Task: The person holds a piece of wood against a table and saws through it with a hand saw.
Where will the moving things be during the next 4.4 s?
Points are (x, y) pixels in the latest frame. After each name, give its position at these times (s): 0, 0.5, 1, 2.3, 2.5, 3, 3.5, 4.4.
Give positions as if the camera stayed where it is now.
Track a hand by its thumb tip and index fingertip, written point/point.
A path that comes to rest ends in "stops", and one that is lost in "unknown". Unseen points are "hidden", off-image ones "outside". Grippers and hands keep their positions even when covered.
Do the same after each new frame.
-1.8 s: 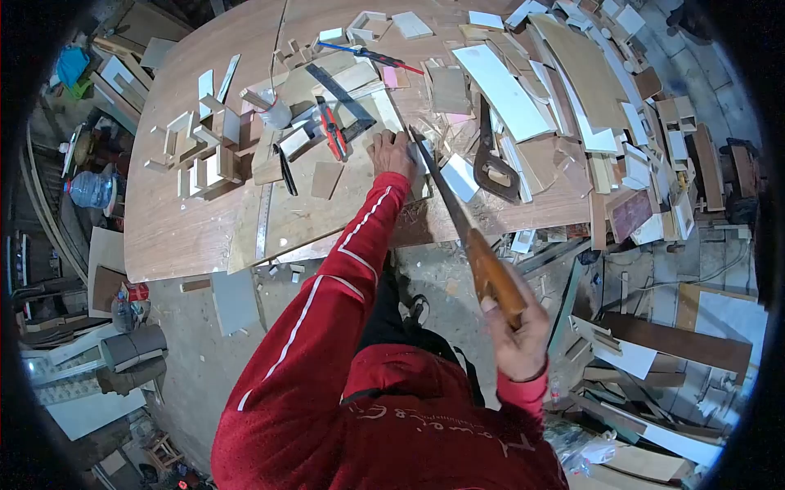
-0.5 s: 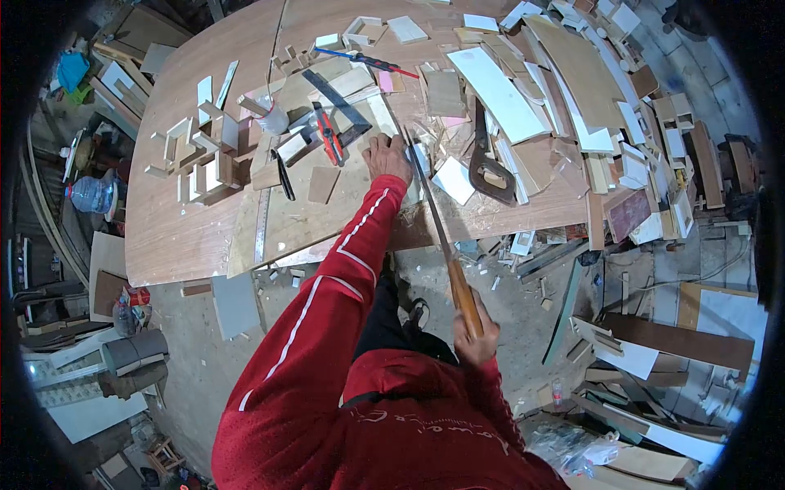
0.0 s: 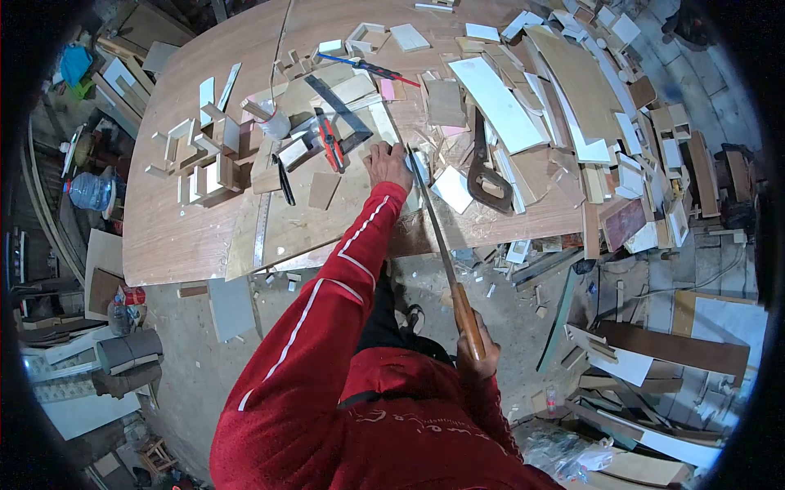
hand saw with orange wooden handle: (445, 258) (440, 241) (439, 239) (443, 243) (444, 246) (445, 253) (441, 228) (446, 249)
right hand: (464, 331)/(475, 306) (460, 317)/(464, 295) (456, 311)/(467, 282) (464, 316)/(471, 287) (464, 322)/(472, 293) (465, 325)/(474, 299) (461, 303)/(470, 276) (463, 324)/(474, 299)

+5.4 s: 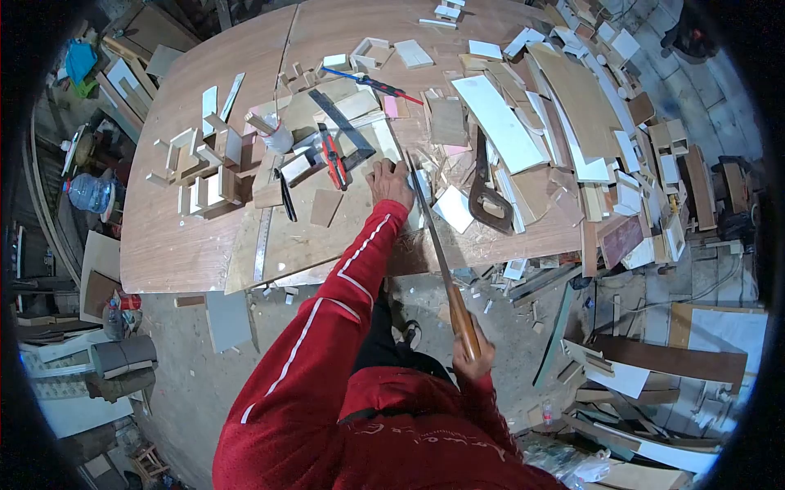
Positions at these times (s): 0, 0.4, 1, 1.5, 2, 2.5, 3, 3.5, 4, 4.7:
hand saw with orange wooden handle: (443, 263) (445, 270) (443, 255) (450, 278) (443, 257) (450, 276) (448, 267) (447, 265) (440, 251) (436, 238)
right hand: (461, 338)/(471, 313) (460, 346)/(474, 317) (458, 333)/(473, 305) (459, 350)/(474, 323) (458, 334)/(470, 306) (459, 344)/(474, 318) (462, 341)/(475, 314) (462, 336)/(475, 315) (454, 324)/(464, 302) (451, 309)/(463, 283)

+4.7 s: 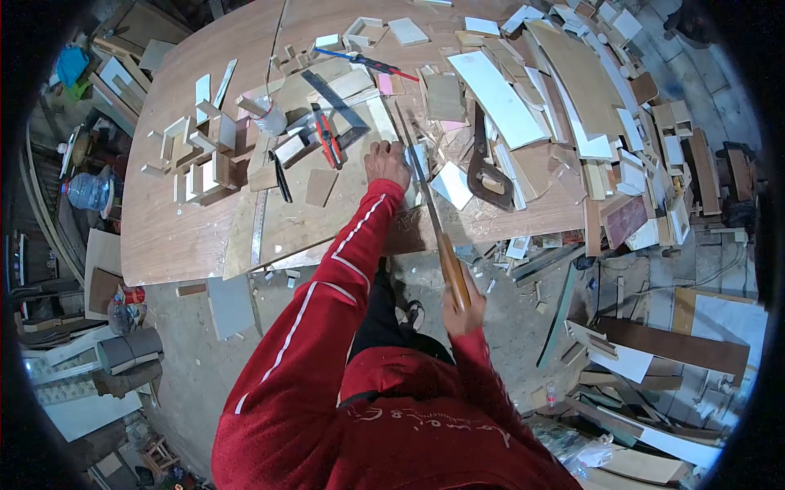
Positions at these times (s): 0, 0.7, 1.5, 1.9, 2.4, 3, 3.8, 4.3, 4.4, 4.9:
hand saw with orange wooden handle: (433, 214) (435, 220) (433, 205) (426, 195) (427, 195) (437, 229) (450, 229) (443, 243) (443, 240) (440, 228)
right hand: (450, 288)/(462, 261) (447, 298)/(464, 267) (449, 281)/(460, 253) (432, 271)/(450, 240) (437, 269)/(451, 242) (443, 307)/(463, 277) (457, 304)/(470, 277) (458, 316)/(472, 290) (460, 314)/(471, 289) (458, 305)/(469, 278)

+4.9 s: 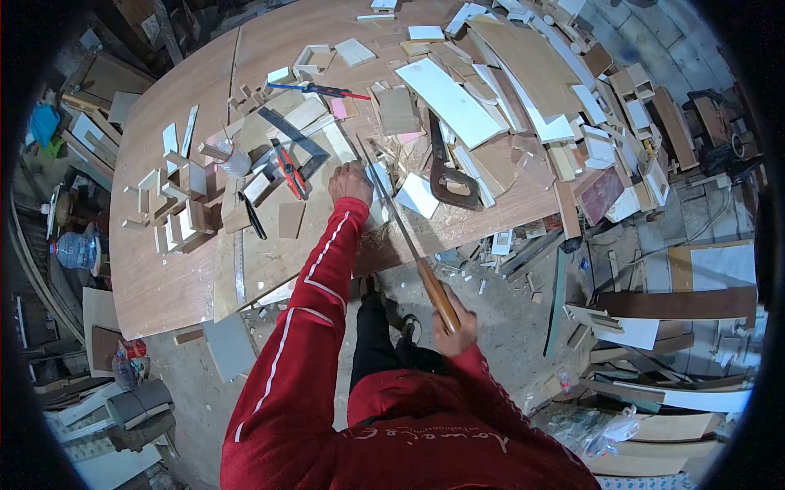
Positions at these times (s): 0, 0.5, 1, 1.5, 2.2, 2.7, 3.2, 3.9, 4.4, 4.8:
hand saw with orange wooden handle: (408, 240) (407, 244) (388, 205) (404, 235) (426, 227) (421, 263) (415, 253) (415, 258) (436, 299) (448, 282)
small white-faced wood piece: (377, 181) (377, 180) (377, 180) (377, 180) (373, 176) (374, 177) (374, 175) (365, 172) (363, 196) (372, 196)
left hand: (360, 175)/(359, 171) (359, 171)/(359, 167) (362, 175)/(360, 166) (362, 172)/(361, 168) (356, 171)/(356, 169) (358, 171)/(356, 169) (356, 169)/(355, 168) (354, 184)/(351, 168) (364, 213)/(361, 198) (362, 217)/(358, 199)
right hand: (439, 312)/(445, 284) (433, 315)/(439, 287) (414, 274)/(423, 241) (434, 306)/(439, 276) (444, 296)/(452, 271) (448, 329)/(455, 305) (445, 323)/(448, 295) (446, 330)/(455, 303) (461, 360)/(468, 342) (475, 363)/(480, 342)

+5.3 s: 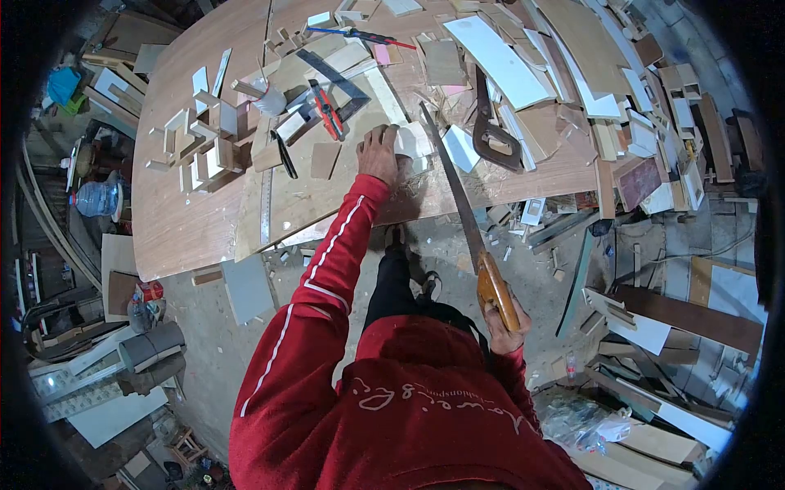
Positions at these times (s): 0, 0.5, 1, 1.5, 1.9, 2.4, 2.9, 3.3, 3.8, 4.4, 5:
hand saw with orange wooden handle: (471, 229) (470, 224) (482, 214) (481, 213) (478, 213) (462, 214) (468, 212) (461, 214) (460, 217) (455, 207) (453, 204)
small white-faced wood piece: (411, 141) (411, 138) (403, 121) (394, 113) (411, 134) (411, 130) (416, 132) stops
left hand: (402, 162)/(395, 129) (405, 162)/(392, 125) (385, 131)/(388, 121) (375, 120)/(381, 107) (397, 154)/(403, 137) (408, 130)/(405, 118) (407, 132)/(406, 120) (405, 135)/(406, 122) stops
right hand: (491, 307)/(502, 283) (488, 301)/(499, 279) (497, 296)/(506, 273) (497, 295)/(506, 271) (495, 293)/(504, 270) (483, 287)/(492, 264) (487, 287)/(496, 262) (484, 285)/(492, 261) (478, 285)/(494, 259) (480, 279)/(490, 248) (479, 275)/(488, 245)

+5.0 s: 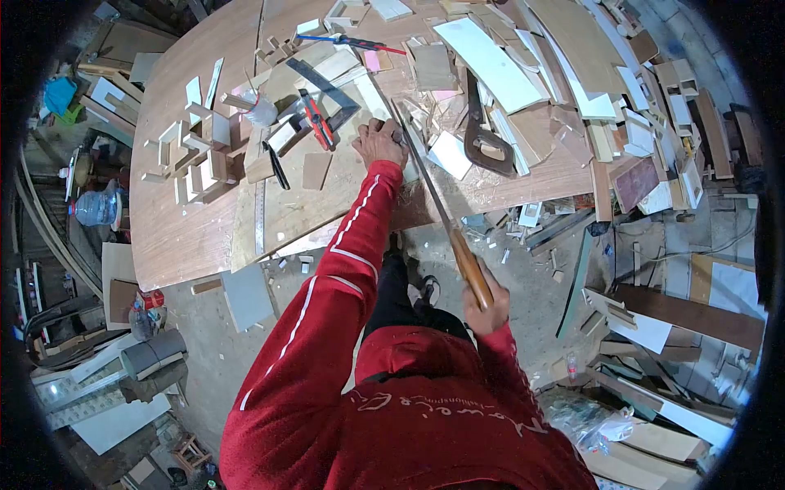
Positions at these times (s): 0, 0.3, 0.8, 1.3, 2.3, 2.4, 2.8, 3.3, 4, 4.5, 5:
hand saw with orange wooden handle: (443, 213) (442, 207) (457, 190) (446, 207) (441, 210) (439, 208) (442, 213) (442, 210) (434, 197) (444, 219) (438, 205)
right hand: (471, 285)/(479, 254) (469, 280)/(475, 248) (477, 264)/(488, 238) (473, 283)/(480, 254) (467, 285)/(477, 257) (465, 280)/(475, 252) (467, 289)/(477, 258) (467, 285)/(477, 256) (458, 273)/(466, 243) (464, 288)/(472, 259) (463, 281)/(471, 253)

